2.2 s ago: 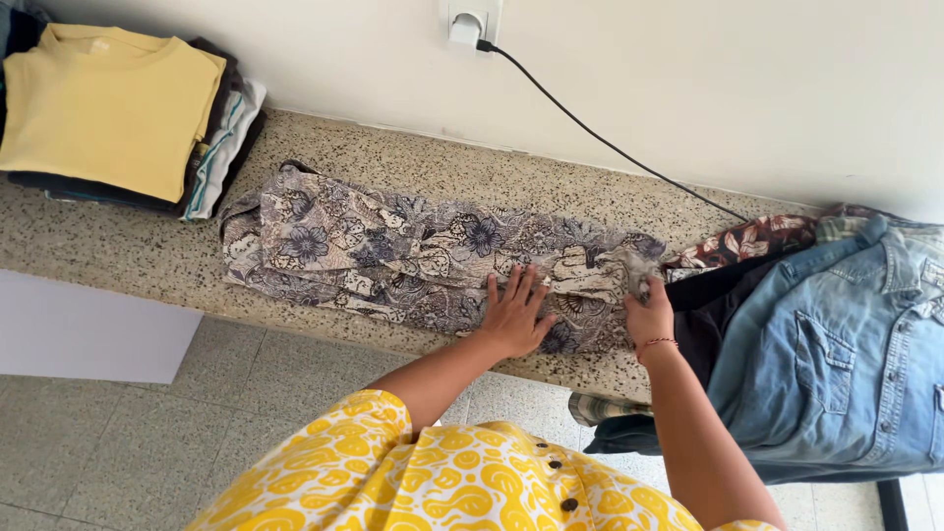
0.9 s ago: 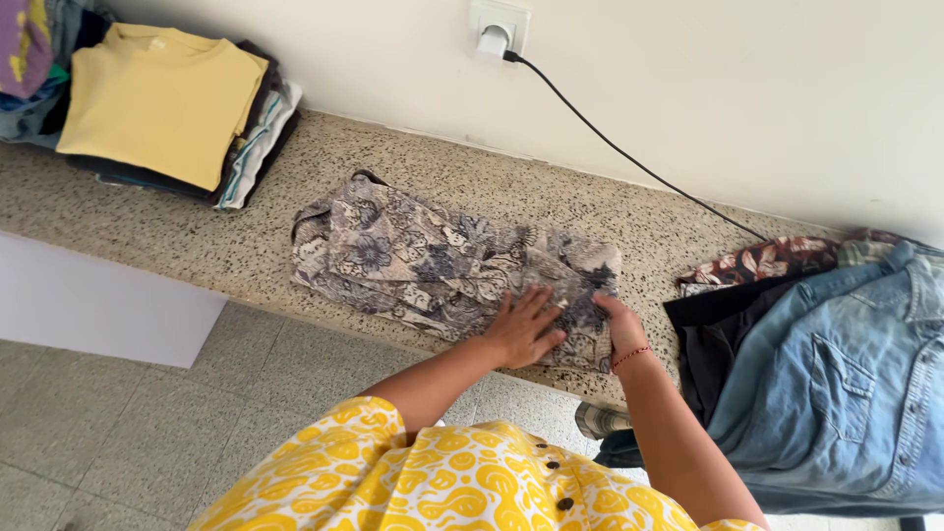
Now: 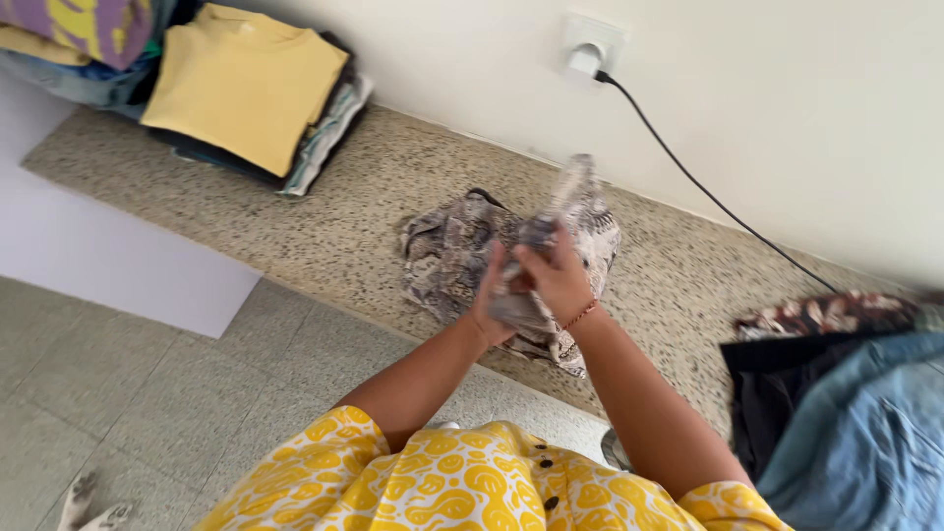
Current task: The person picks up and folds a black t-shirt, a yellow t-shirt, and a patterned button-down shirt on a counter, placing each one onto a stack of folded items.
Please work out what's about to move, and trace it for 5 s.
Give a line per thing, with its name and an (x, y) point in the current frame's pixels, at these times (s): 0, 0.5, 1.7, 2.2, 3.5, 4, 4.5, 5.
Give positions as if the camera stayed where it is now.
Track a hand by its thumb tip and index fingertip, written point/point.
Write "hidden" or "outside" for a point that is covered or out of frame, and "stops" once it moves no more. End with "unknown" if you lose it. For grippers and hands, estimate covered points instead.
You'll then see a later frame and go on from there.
patterned button-down shirt: (513, 268) (503, 270) (494, 269) (500, 270) (495, 266) (556, 279) (553, 307) (559, 314)
left hand: (502, 236)/(560, 256) (468, 275)/(462, 248) (423, 248)/(414, 234) (446, 214)/(438, 227) (518, 290)/(513, 273) (499, 251)/(523, 248) (491, 271)/(494, 267) (514, 259)/(522, 267)
right hand: (528, 246)/(560, 223) (530, 290)/(534, 272) (545, 353)/(537, 336) (607, 265)/(603, 243) (537, 283)/(556, 297) (534, 331)/(514, 325) (612, 325)/(621, 319) (626, 306)/(621, 306)

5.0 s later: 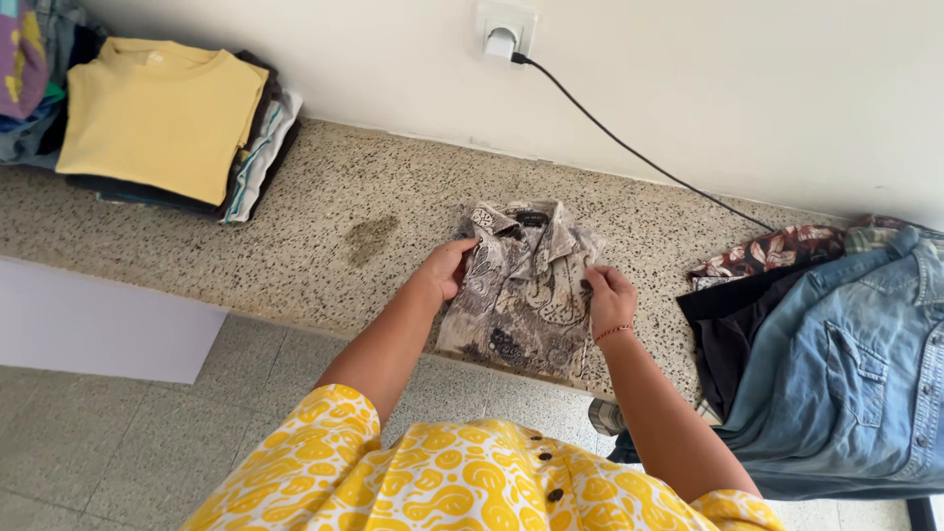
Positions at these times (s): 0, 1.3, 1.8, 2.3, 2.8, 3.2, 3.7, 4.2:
patterned button-down shirt: (524, 289) (531, 264) (514, 270) (511, 268) (509, 267) (514, 267) (517, 270) (512, 280)
left hand: (472, 244)/(481, 250) (478, 206)/(469, 201) (457, 255)/(452, 256) (446, 245)/(437, 247) (430, 258)/(430, 258) (436, 301)/(439, 281) (443, 318)/(442, 302) (440, 334)/(436, 284)
right hand: (584, 269)/(580, 271) (620, 253)/(631, 264) (579, 278)/(586, 280) (586, 283)/(582, 286) (577, 292)/(578, 301) (570, 300)/(570, 308) (578, 308)/(581, 318) (561, 323)/(580, 312)

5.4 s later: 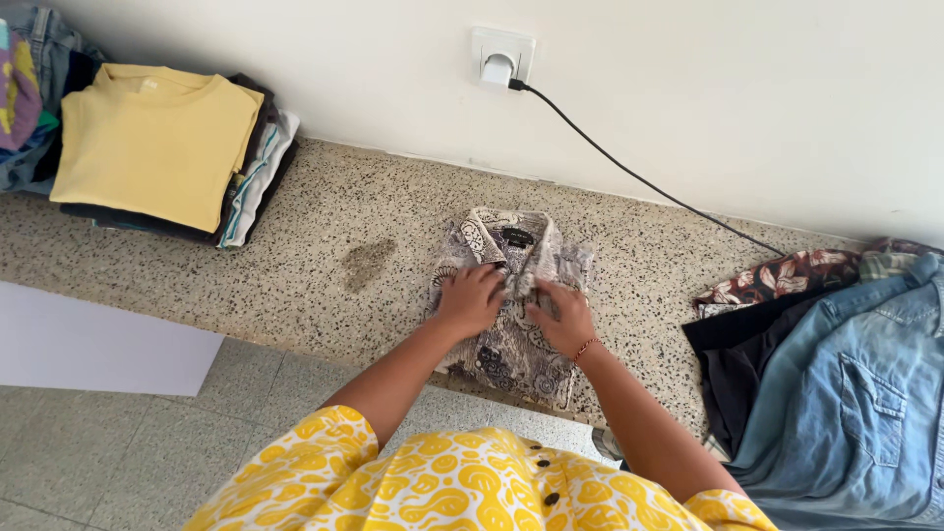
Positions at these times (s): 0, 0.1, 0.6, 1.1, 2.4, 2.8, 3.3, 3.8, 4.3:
patterned button-down shirt: (513, 305) (513, 303) (505, 308) (509, 326) (421, 266) (304, 253) (270, 264) (217, 226) (183, 145)
left hand: (502, 289)/(498, 275) (503, 292)/(503, 280) (447, 302)/(434, 286) (438, 343)/(428, 296) (345, 278)/(338, 219) (234, 273)/(227, 210) (211, 290)/(194, 226) (163, 256)/(143, 193) (125, 161)/(107, 106)
right hand: (523, 305)/(533, 287) (535, 308)/(538, 282) (542, 314)/(580, 313) (564, 341)/(579, 319) (463, 296)/(504, 244) (346, 283)/(379, 233) (309, 291)/(343, 232) (248, 248)/(282, 185) (231, 159)/(251, 111)

